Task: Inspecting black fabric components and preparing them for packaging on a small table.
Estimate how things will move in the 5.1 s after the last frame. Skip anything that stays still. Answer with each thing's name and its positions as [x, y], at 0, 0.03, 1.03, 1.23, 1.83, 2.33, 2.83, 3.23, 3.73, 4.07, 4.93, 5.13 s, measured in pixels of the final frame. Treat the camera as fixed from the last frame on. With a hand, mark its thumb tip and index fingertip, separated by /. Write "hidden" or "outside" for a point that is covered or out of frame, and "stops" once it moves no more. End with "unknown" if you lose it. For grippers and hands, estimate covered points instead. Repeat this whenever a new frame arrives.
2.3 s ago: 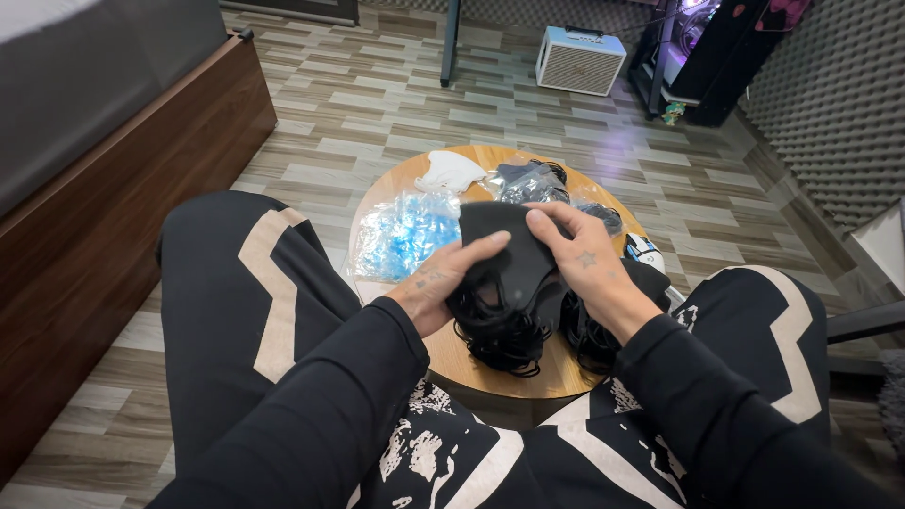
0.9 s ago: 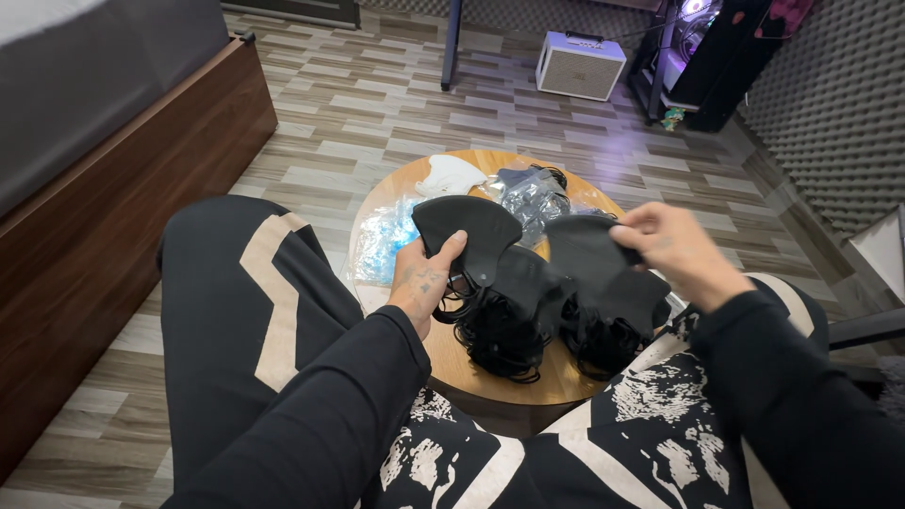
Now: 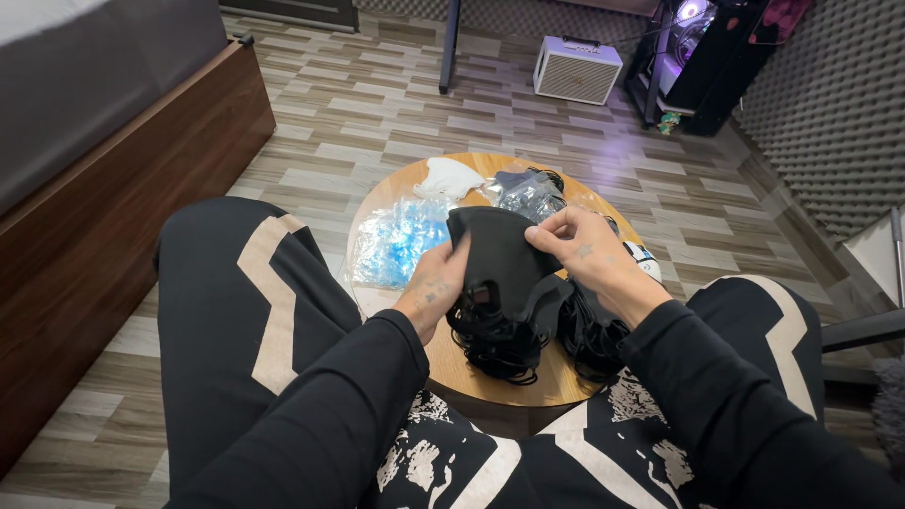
stack of black fabric masks: [478, 243] [481, 243] [507, 269] [517, 281] [546, 258] [545, 268] [535, 263] [529, 261] [558, 283] [574, 264] [565, 254] [549, 243]
clear plastic bag: hidden hidden hidden hidden hidden hidden [424, 215] [470, 177] [491, 265] [497, 278] [515, 284] [518, 277]
left hand: [481, 216]/[484, 243] [471, 202]/[479, 238] [465, 209]/[482, 219] [508, 255]/[498, 240] [432, 224]/[421, 231] [397, 251]/[372, 244] [412, 208]/[390, 206] [441, 185]/[449, 184] [477, 204]/[468, 212] [485, 229]/[479, 227] [533, 264]/[522, 246] [528, 252]/[521, 235]
right hand: [529, 234]/[541, 235] [530, 235]/[542, 235] [525, 243]/[514, 256] [519, 249]/[515, 245] [546, 236]/[551, 251] [545, 244]/[550, 264] [546, 237]/[533, 257] [543, 244]/[526, 263] [569, 262]/[566, 277] [580, 246]/[587, 236] [538, 246]/[536, 233] [542, 243]/[548, 232]

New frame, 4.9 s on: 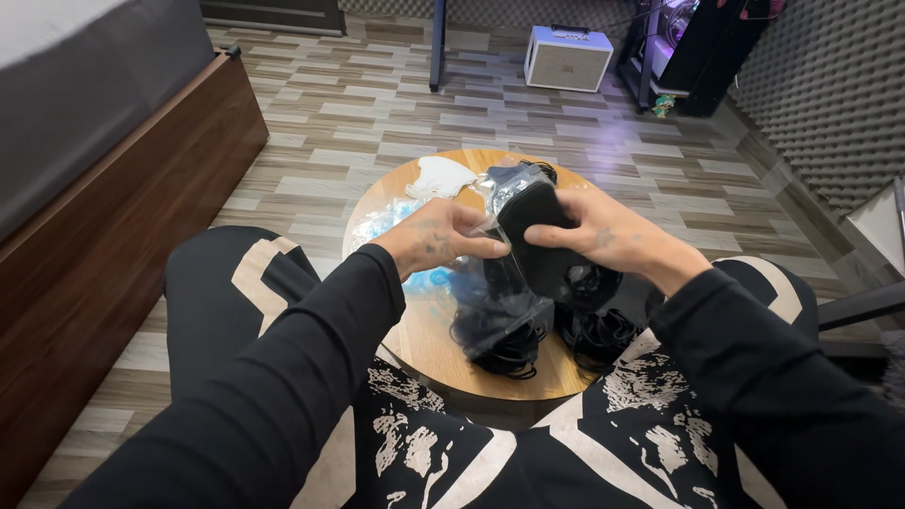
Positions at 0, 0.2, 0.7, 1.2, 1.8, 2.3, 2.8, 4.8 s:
stack of black fabric masks: [544, 243] [529, 233] [525, 260] [512, 258] [515, 262] [489, 226] [549, 252] hidden
clear plastic bag: [498, 276] [500, 269] [502, 279] [509, 261] [520, 259] [489, 220] [550, 236] hidden
left hand: [513, 255]/[503, 238] [507, 244]/[502, 227] [520, 257]/[519, 218] [491, 242]/[473, 232] [522, 234]/[501, 233] [472, 203]/[466, 211] [525, 248]/[523, 237] [384, 223]/[383, 222]
right hand: [517, 237]/[515, 224] [520, 234]/[529, 223] [528, 273]/[527, 268] [525, 263]/[537, 263] [531, 245]/[533, 260] [538, 268]/[523, 284] [580, 228]/[579, 224] unknown

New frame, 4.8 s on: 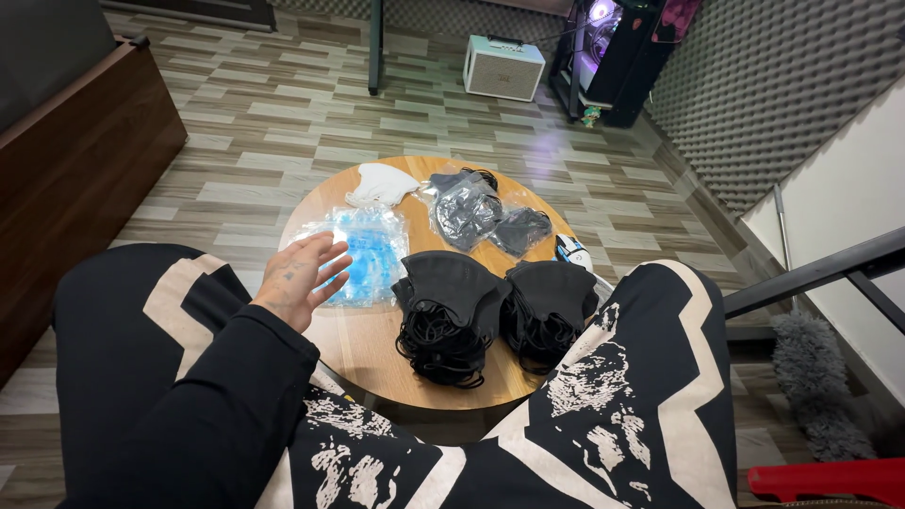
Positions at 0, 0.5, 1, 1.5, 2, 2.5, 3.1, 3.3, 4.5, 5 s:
stack of black fabric masks: [452, 283] [452, 283] [452, 283] [452, 283] [445, 279] [465, 269] [414, 273] [405, 270] [406, 280] [399, 271]
black fabric mask: hidden hidden hidden hidden hidden hidden hidden [462, 285] [464, 280] [514, 264]
left hand: [328, 242]/[326, 239] [337, 253]/[336, 248] [365, 271]/[363, 270] [384, 289]/[383, 289] [379, 286]/[384, 286] [393, 253]/[386, 250] [404, 251]/[404, 264] [395, 248]/[393, 261] [399, 264]/[399, 272] [390, 246]/[387, 252]

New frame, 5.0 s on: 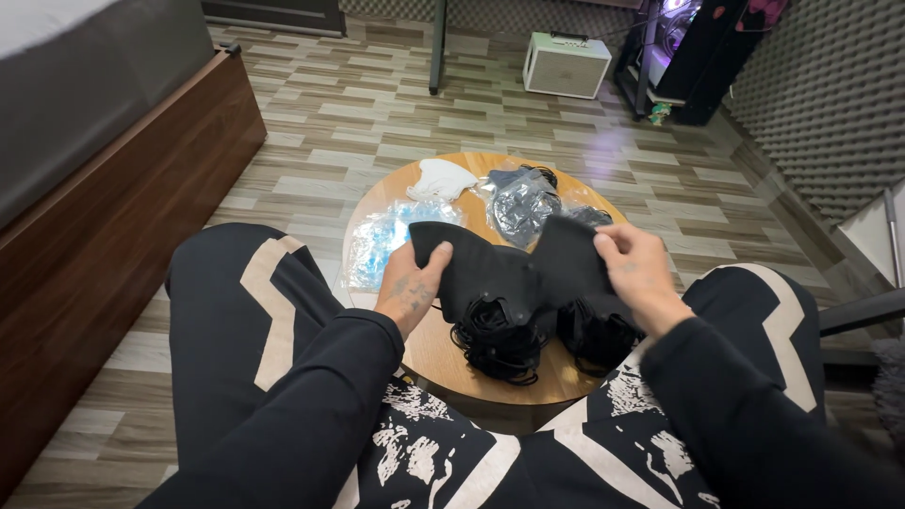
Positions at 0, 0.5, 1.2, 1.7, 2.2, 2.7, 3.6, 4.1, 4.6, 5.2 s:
stack of black fabric masks: [458, 263] [463, 256] [493, 286] [495, 284] [495, 275] [465, 258] [463, 255] [466, 240] [473, 259] [498, 275]
black fabric mask: [573, 263] [495, 284] hidden hidden hidden hidden hidden hidden hidden hidden
black fabric mask: hidden hidden hidden hidden hidden [519, 284] [538, 267] [506, 290] [494, 275] hidden
left hand: [450, 238]/[446, 245] [466, 246]/[472, 260] [470, 242]/[483, 258] [460, 235]/[467, 233] [491, 262]/[493, 281] [458, 245]/[459, 260] [454, 246]/[457, 258] [464, 240]/[465, 250] [474, 227]/[478, 256] [451, 224]/[464, 221]
right hand: [597, 238]/[592, 231] [508, 255]/[507, 249] [508, 247]/[513, 245] [510, 248]/[501, 243] [502, 231]/[497, 227] [511, 283]/[524, 257] [545, 239]/[550, 234] [512, 254]/[512, 247] [500, 238]/[508, 235] [512, 236]/[508, 233]

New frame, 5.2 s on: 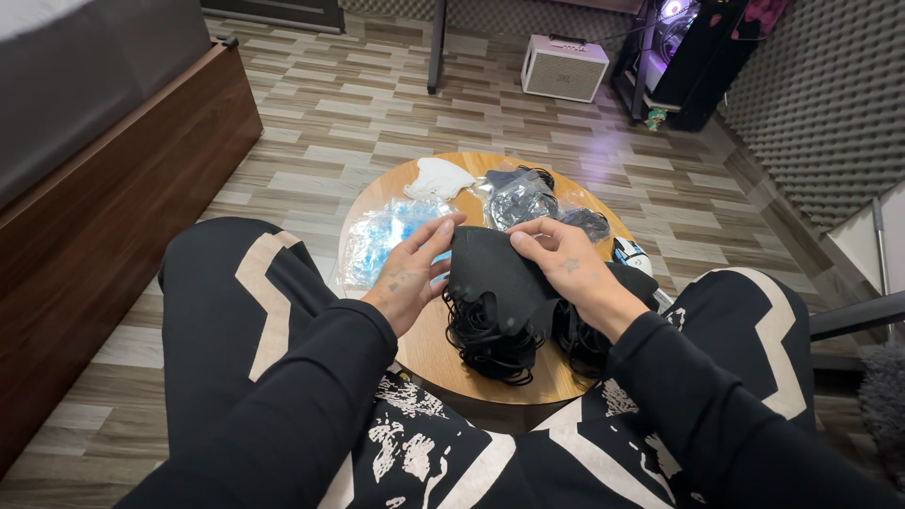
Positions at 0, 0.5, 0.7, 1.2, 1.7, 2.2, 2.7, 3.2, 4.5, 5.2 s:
stack of black fabric masks: [498, 274] [493, 278] [495, 278] [495, 282] [497, 282] [493, 283] [451, 260] [450, 262] [471, 255] [492, 268]
black fabric mask: hidden hidden hidden hidden hidden hidden [507, 279] [517, 285] [492, 263] hidden
left hand: [451, 222]/[464, 220] [459, 229]/[468, 224] [457, 225]/[469, 223] [461, 228]/[469, 228] [462, 228]/[473, 224] [491, 267]/[490, 280] [443, 243]/[439, 252] [442, 244]/[437, 252] [452, 214]/[478, 243] [444, 219]/[460, 214]
right hand: [511, 236]/[507, 232] [503, 239]/[499, 242] [502, 240]/[498, 245] [502, 241]/[499, 246] [505, 242]/[502, 247] [498, 239]/[500, 244] [512, 292]/[524, 261] [528, 266]/[538, 258] [492, 234]/[498, 225] [506, 225]/[494, 233]

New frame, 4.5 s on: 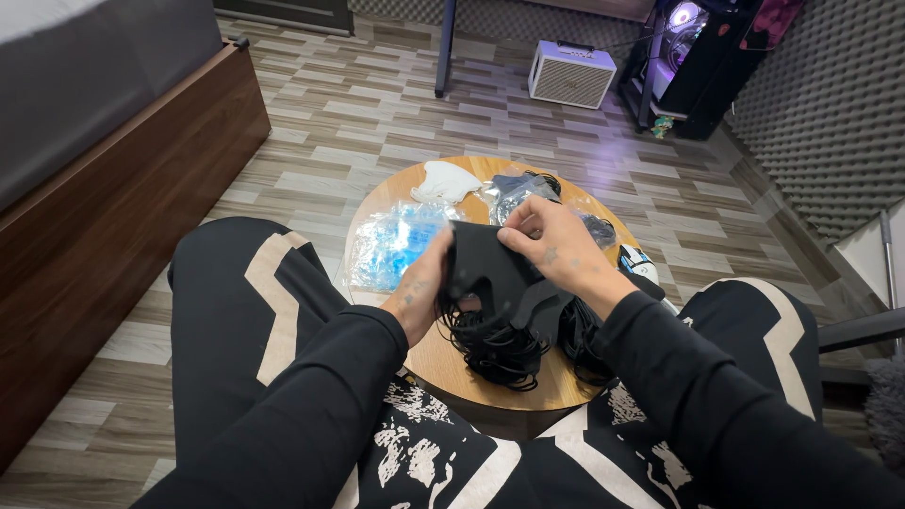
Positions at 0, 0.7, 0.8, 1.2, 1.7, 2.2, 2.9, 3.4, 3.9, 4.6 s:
stack of black fabric masks: [481, 260] [501, 273] [499, 273] [494, 263] [456, 249] [456, 253] [450, 243] [470, 252] [494, 272] [496, 275]
black fabric mask: hidden hidden hidden hidden [509, 283] [514, 283] [572, 279] [501, 274] hidden hidden
left hand: [463, 218]/[487, 248] [455, 223]/[470, 219] [452, 223]/[468, 220] [483, 251]/[481, 260] [444, 244]/[447, 251] [448, 246]/[444, 251] [443, 235]/[442, 240] [482, 249]/[483, 261] [475, 229]/[483, 247] [458, 223]/[465, 224]
right hand: [502, 239]/[507, 230] [516, 230]/[503, 238] [514, 231]/[500, 237] [514, 213]/[505, 222] [515, 288]/[528, 259] [528, 276]/[537, 259] [585, 258]/[574, 255] [507, 250]/[517, 244] [507, 242]/[518, 231] [507, 241]/[498, 251]

